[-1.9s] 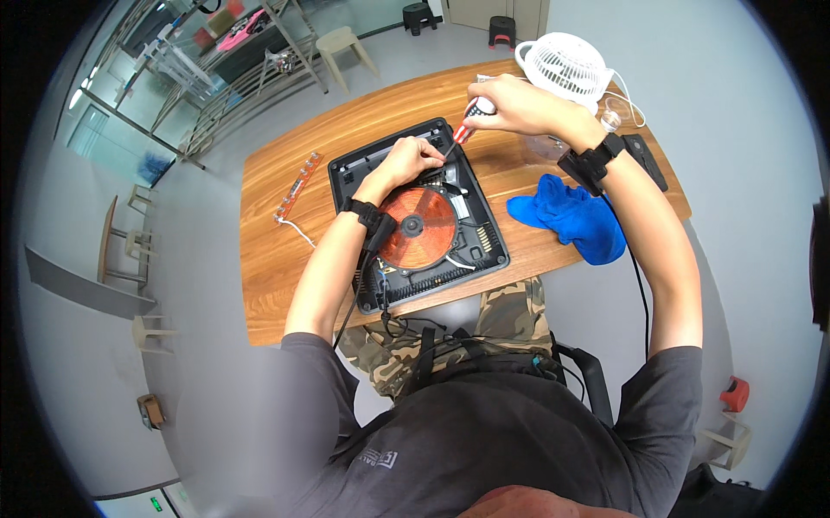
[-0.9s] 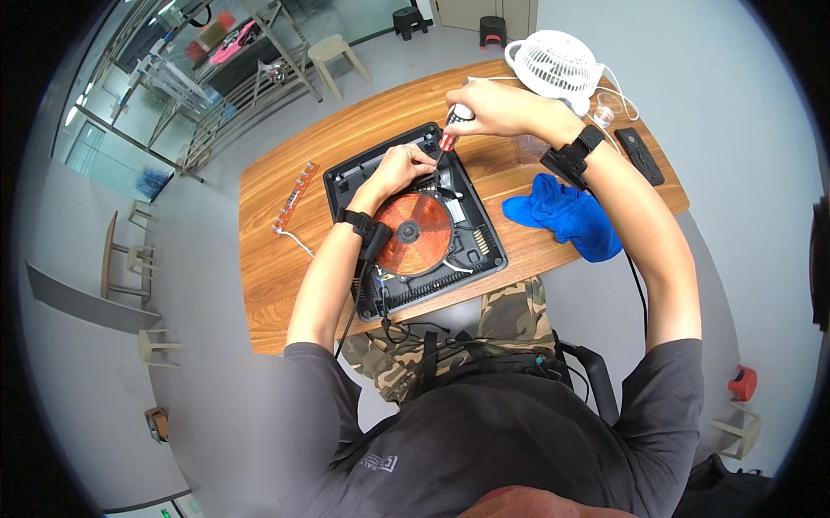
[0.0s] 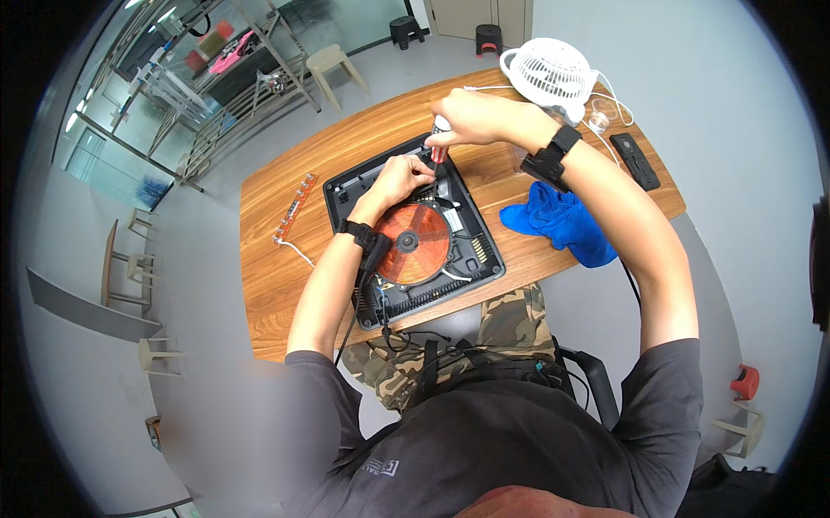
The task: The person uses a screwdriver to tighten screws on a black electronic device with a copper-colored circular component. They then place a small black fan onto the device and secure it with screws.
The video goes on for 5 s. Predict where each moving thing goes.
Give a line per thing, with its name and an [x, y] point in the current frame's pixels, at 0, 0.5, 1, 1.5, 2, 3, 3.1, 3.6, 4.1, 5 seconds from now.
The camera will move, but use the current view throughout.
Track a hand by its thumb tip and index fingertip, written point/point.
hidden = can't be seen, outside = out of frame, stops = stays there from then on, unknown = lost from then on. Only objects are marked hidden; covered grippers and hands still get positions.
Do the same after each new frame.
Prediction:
red and white handled screwdriver: [440, 148] [432, 147] [426, 130] [426, 135] [436, 132] [430, 126] [431, 127] [432, 130] [432, 127] [422, 129]
left hand: [430, 181]/[430, 175] [433, 172]/[431, 165] [434, 147]/[432, 140] [439, 143]/[431, 138] [450, 144]/[437, 137] [442, 143]/[430, 136] [443, 142]/[434, 133] [445, 144]/[434, 138] [445, 141]/[434, 122] [443, 142]/[434, 130]
right hand: [430, 146]/[448, 124] [406, 139]/[437, 125] [416, 131]/[420, 107] [410, 129]/[431, 115] [416, 123]/[454, 116] [423, 129]/[436, 114] [416, 130]/[446, 119] [417, 129]/[438, 116] [417, 127]/[422, 105] [409, 134]/[444, 119]

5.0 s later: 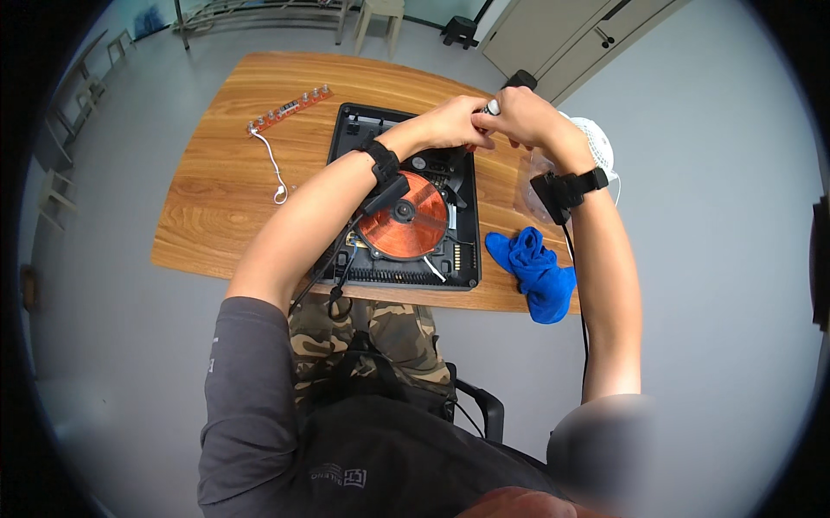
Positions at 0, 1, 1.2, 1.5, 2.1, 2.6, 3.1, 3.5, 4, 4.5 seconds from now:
red and white handled screwdriver: [482, 123] [482, 128] [487, 122] [448, 119] [350, 132] [367, 136] [392, 119] [431, 113] [431, 109] [442, 108]
small metal screw: hidden hidden hidden hidden hidden hidden [305, 137] [384, 136] [379, 138] [392, 138]
left hand: [489, 146]/[487, 131] [380, 153]/[392, 157] [375, 143]/[385, 144] [289, 159]/[293, 156] [265, 176]/[266, 169] [275, 172]/[273, 168] [303, 137]/[298, 138] [384, 134]/[383, 134] [379, 134]/[378, 132] [386, 141]/[388, 131]
right hand: [475, 119]/[507, 130] [483, 110]/[503, 116] [490, 100]/[509, 108] [446, 100]/[469, 105] [339, 115]/[376, 111] [360, 117]/[394, 114] [390, 99]/[419, 98] [431, 94]/[453, 98] [435, 88]/[455, 96] [443, 85]/[458, 99]

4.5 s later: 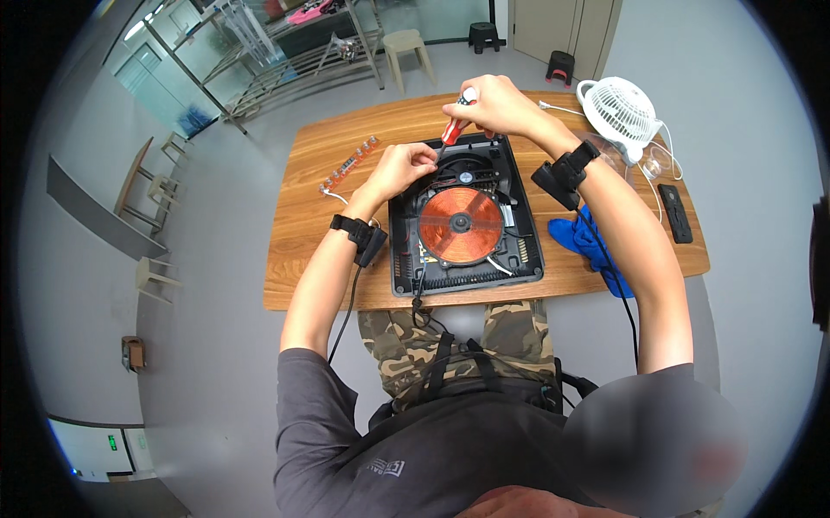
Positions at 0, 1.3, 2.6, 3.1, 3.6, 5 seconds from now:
red and white handled screwdriver: [455, 127] [451, 123] [432, 143] stops
left hand: [432, 168]/[432, 160] [440, 169]/[437, 158] [437, 180]/[439, 175] [431, 178]/[435, 175] [434, 181]/[440, 176] [443, 151]/[435, 142]
right hand: [444, 108]/[467, 113] [437, 104]/[462, 109] [414, 130]/[438, 124] [413, 135]/[439, 127] [413, 133]/[444, 129] [425, 131]/[448, 115]

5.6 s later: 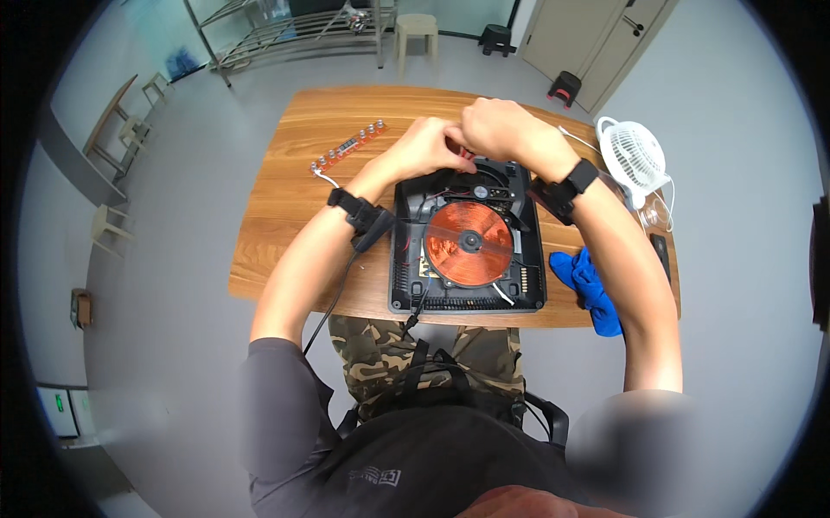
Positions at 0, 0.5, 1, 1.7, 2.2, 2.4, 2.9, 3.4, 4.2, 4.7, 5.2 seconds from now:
left hand: [469, 171]/[463, 157] [468, 164]/[472, 142] [467, 167]/[472, 152] [466, 162]/[465, 144] [465, 166]/[461, 153] [463, 168]/[461, 158] [466, 168]/[465, 150] [463, 163]/[461, 150] [465, 172]/[463, 144] [458, 166]/[463, 150] [460, 165]/[461, 153]
right hand: [449, 134]/[477, 139] [458, 131]/[486, 135] [457, 142]/[483, 140] [448, 142]/[485, 148] [448, 141]/[485, 147] [449, 139]/[481, 129] [450, 144]/[483, 149] [448, 146]/[480, 152] [448, 140]/[480, 143] [457, 157]/[476, 143] [464, 153]/[473, 130]

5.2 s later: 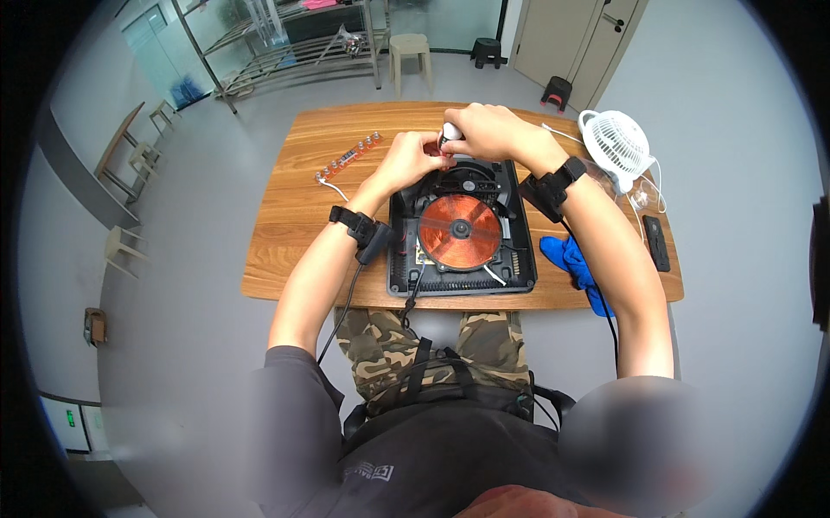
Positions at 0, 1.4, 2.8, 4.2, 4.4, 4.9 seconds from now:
red and white handled screwdriver: [446, 145] [316, 230] [307, 203] stops
orange control circuit board with white cable: [349, 157] [349, 157] [354, 153] [466, 159] [472, 157] [465, 160]
left hand: [447, 163]/[448, 152] [307, 232]/[314, 218] [337, 178]/[330, 166] [428, 168]/[434, 156] stops
right hand: [447, 149]/[454, 129] [513, 233]/[507, 223] [506, 242]/[502, 225] [519, 179]/[518, 168] [506, 166]/[505, 153] [500, 173]/[500, 159]

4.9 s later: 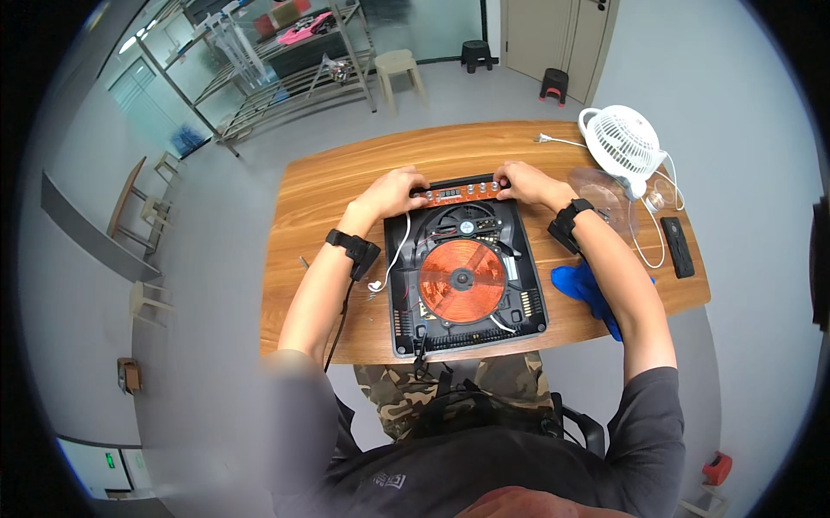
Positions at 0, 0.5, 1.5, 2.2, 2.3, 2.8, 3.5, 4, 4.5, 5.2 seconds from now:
left hand: [421, 202]/[424, 187] [399, 218]/[398, 196] [402, 210]/[399, 196] [402, 212]/[397, 196] [402, 212]/[397, 195] [390, 216]/[386, 200] [404, 208]/[401, 193] [407, 206]/[405, 194] [403, 209]/[404, 192] [401, 210]/[404, 193]

